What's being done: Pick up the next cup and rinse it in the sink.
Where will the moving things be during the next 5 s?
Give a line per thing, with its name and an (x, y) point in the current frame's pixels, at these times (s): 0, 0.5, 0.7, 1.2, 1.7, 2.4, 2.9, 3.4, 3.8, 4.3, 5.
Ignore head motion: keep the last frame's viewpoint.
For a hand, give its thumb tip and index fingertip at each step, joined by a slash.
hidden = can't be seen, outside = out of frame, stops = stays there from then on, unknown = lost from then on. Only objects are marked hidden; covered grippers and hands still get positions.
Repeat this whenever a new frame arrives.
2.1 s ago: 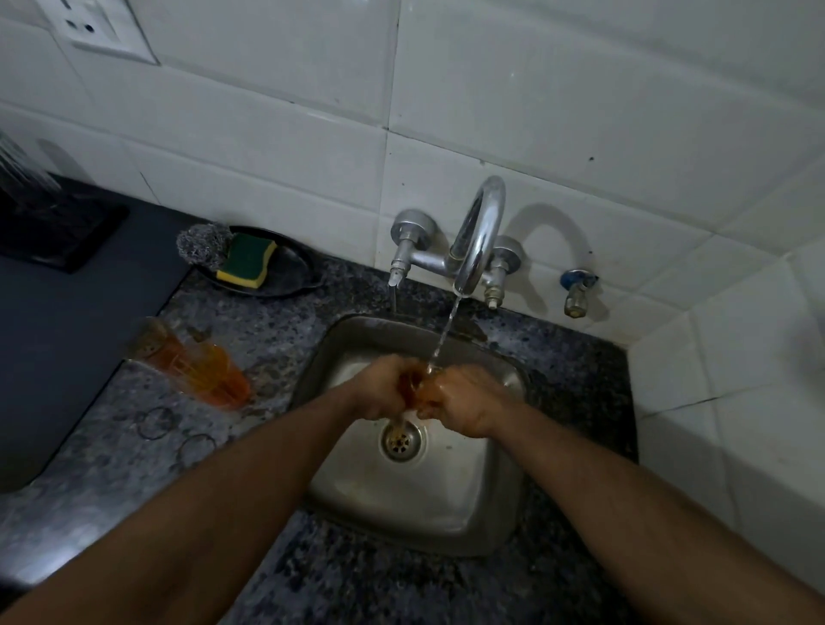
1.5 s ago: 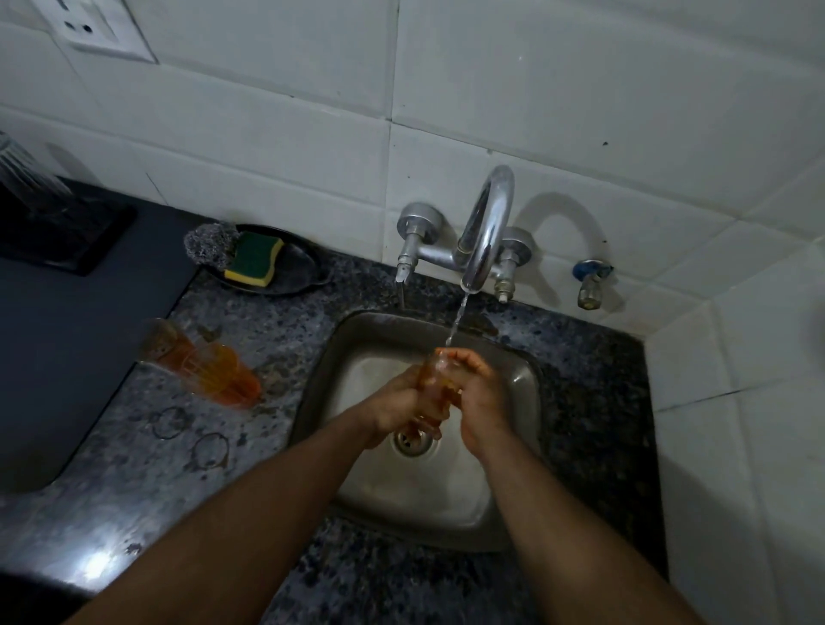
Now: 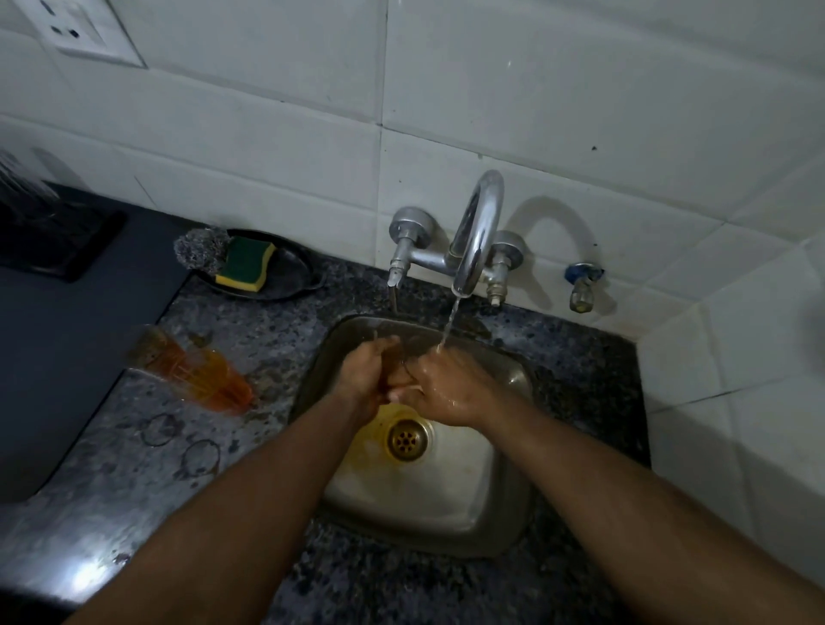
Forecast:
small clear textured glass: (401, 371) (416, 381) (415, 378) (417, 375) (416, 368) (421, 376) (425, 370) (428, 377) (427, 366) (420, 373) (415, 363)
left hand: (398, 342)/(407, 356) (417, 343)/(429, 374) (414, 344)/(419, 359) (417, 348)/(430, 367) (413, 344)/(422, 356) (409, 357)/(417, 370) (407, 352)/(415, 366) (416, 357)/(420, 375) (430, 357)/(431, 376) (412, 352)/(417, 357) (398, 347)/(417, 378)
right hand: (390, 389)/(399, 388) (402, 400)/(423, 387) (403, 397)/(415, 397) (401, 388)/(422, 375) (400, 389)/(417, 387) (410, 398)/(397, 397) (411, 392)/(405, 397) (414, 401)/(426, 395) (442, 340)/(421, 349) (431, 355)/(407, 353) (429, 342)/(423, 337)

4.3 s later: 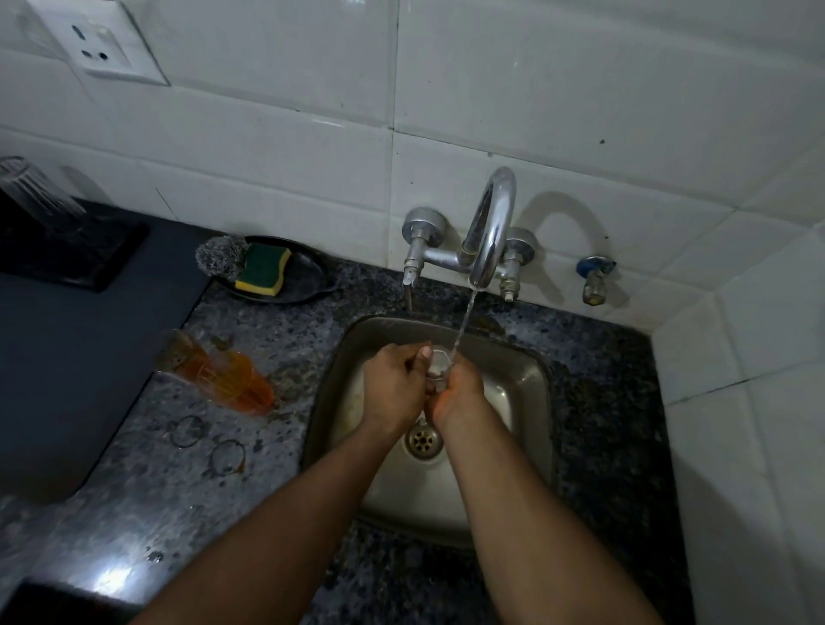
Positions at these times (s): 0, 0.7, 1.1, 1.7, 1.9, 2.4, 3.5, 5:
small clear textured glass: (437, 369) (433, 358) (430, 364) (434, 361) (438, 378) (438, 342) (413, 370) (445, 343)
left hand: (430, 348)/(435, 353) (415, 343)/(435, 373) (425, 324)/(462, 346) (431, 319)/(464, 354) (431, 341)/(458, 377) (438, 310)/(466, 327) (408, 337)/(427, 351) (437, 333)/(447, 330)
right hand: (448, 352)/(424, 349) (445, 337)/(440, 333) (440, 328)/(445, 313) (450, 324)/(461, 308) (474, 332)/(453, 352) (433, 343)/(445, 315) (413, 355)/(411, 361) (456, 318)/(429, 337)

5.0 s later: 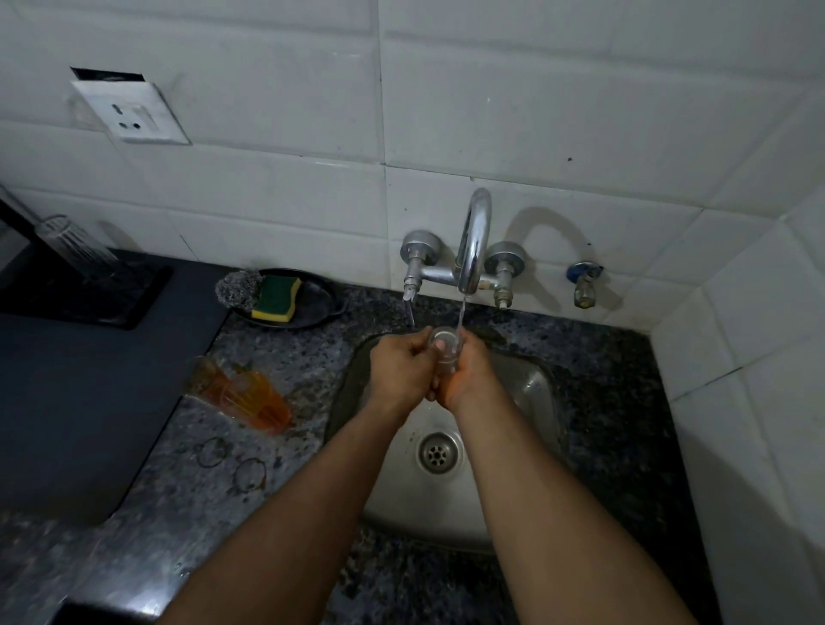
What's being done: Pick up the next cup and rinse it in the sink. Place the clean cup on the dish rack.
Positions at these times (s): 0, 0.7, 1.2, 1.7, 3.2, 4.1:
small clear textured glass: (445, 350) (452, 388) (455, 387) (451, 376) (451, 416) (32, 414)
left hand: (436, 341)/(445, 338) (405, 299)/(402, 296) (402, 301)/(400, 294) (403, 299)/(399, 294) (409, 364)/(399, 339) (22, 391)/(25, 393)
right hand: (454, 327)/(429, 345) (431, 395)/(449, 379) (449, 414)/(466, 389) (439, 393)/(457, 355) (430, 424)/(456, 398) outside/(16, 388)

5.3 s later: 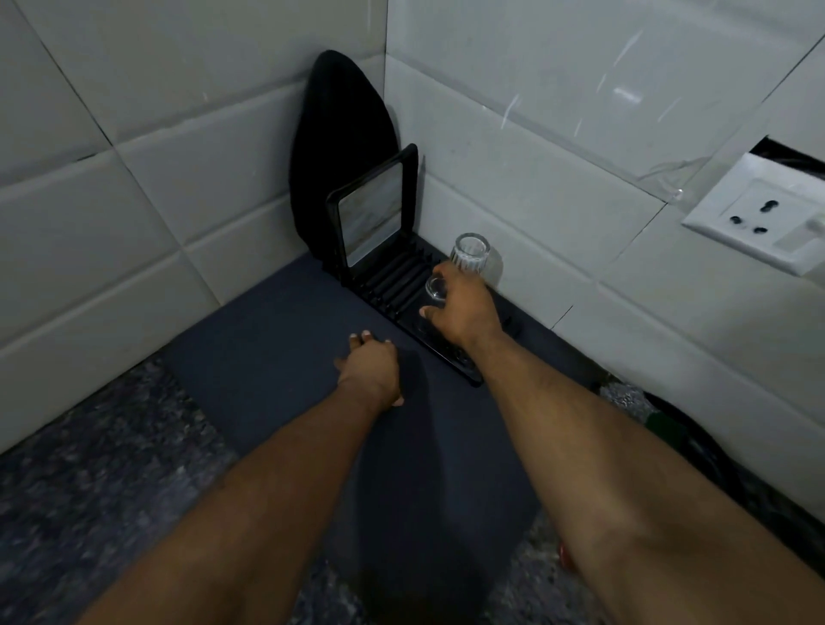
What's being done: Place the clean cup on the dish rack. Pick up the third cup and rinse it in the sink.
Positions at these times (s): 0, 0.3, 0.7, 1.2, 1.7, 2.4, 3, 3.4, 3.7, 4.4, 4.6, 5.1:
tall ribbed glass tumbler: (566, 557) (566, 557) (566, 557) (566, 557) (624, 569) outside outside outside outside outside outside outside
left hand: (394, 404)/(382, 337) (392, 404)/(381, 337) (415, 419)/(405, 407) outside outside outside outside outside outside outside outside outside
right hand: (420, 314)/(434, 273) (424, 317)/(438, 260) (464, 379)/(479, 319) outside/(693, 567) outside outside outside outside outside outside outside outside

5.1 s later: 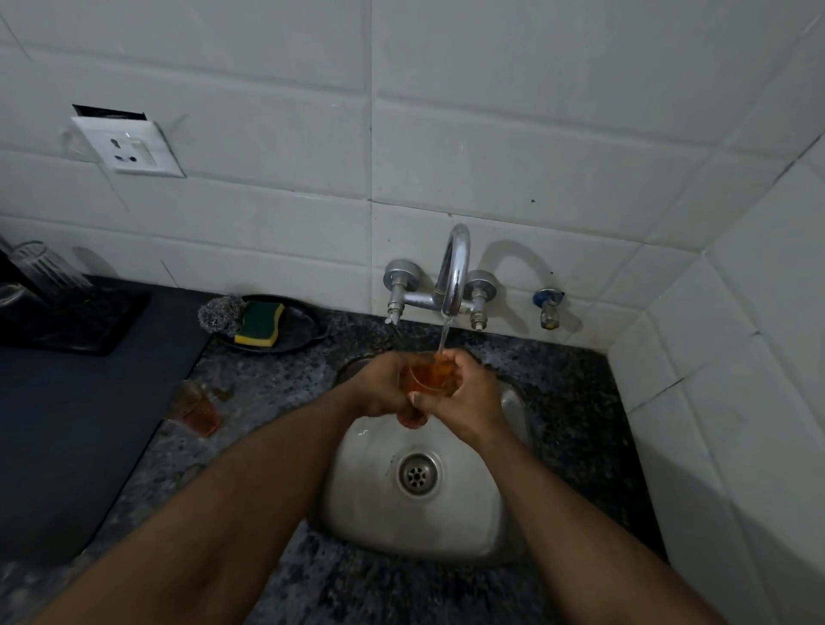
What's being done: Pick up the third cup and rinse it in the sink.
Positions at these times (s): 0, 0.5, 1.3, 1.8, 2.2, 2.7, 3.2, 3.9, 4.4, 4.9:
tall ribbed glass tumbler: (425, 383) (418, 370) (419, 384) (418, 398) (414, 391) (418, 374) (418, 395) (404, 418) (425, 381) (419, 388)
left hand: (417, 422)/(436, 377) (402, 396)/(426, 362) (423, 417)/(425, 381) (411, 432)/(425, 395) (408, 427)/(421, 394) (427, 406)/(423, 371) (423, 435)/(427, 396) (399, 396)/(404, 408) (407, 356)/(421, 384) (403, 359)/(405, 392)
right hand: (411, 398)/(435, 356) (419, 392)/(409, 401) (408, 397)/(413, 410) (414, 418)/(420, 422) (411, 409)/(422, 418) (408, 380)/(422, 400) (417, 402)/(427, 409) (415, 394)/(410, 409) (415, 393)/(419, 399) (407, 413)/(410, 420)

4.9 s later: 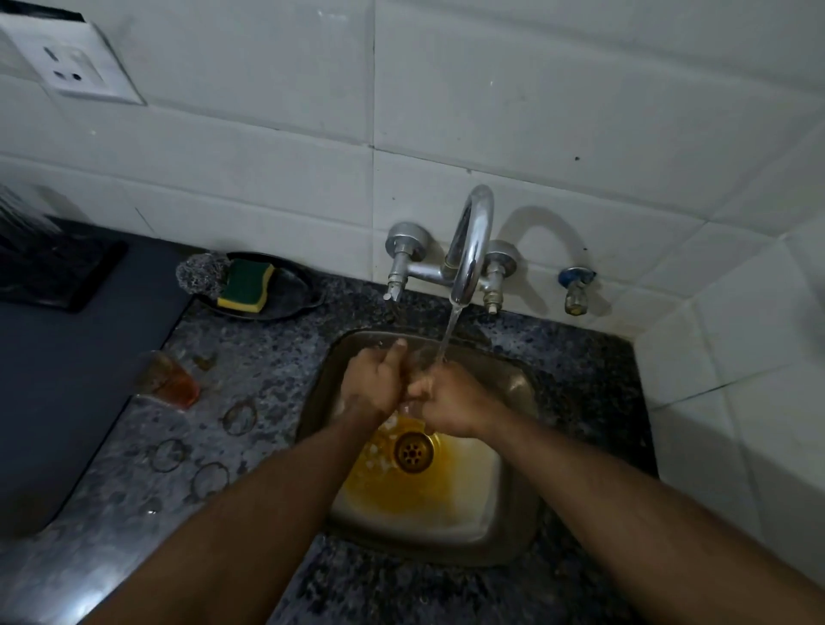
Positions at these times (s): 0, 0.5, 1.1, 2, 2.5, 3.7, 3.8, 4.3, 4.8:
tall ribbed glass tumbler: (418, 376) (418, 384) (409, 388) (420, 387) (413, 412) (418, 386) (437, 388) (449, 396) (419, 391)
left hand: (402, 341)/(402, 379) (404, 362)/(411, 382) (406, 367)/(408, 377) (410, 362)/(425, 375) (410, 375)/(425, 399) (399, 358)/(413, 384) (394, 359)/(413, 389) (446, 401)/(464, 394) (423, 382)/(431, 391)
right hand: (402, 405)/(405, 413) (404, 416)/(412, 430) (417, 413)/(416, 408) (409, 409)/(402, 400) (411, 421)/(411, 402) (433, 361)/(431, 381) (437, 364)/(461, 385) (450, 364)/(471, 370) (457, 357)/(442, 366)

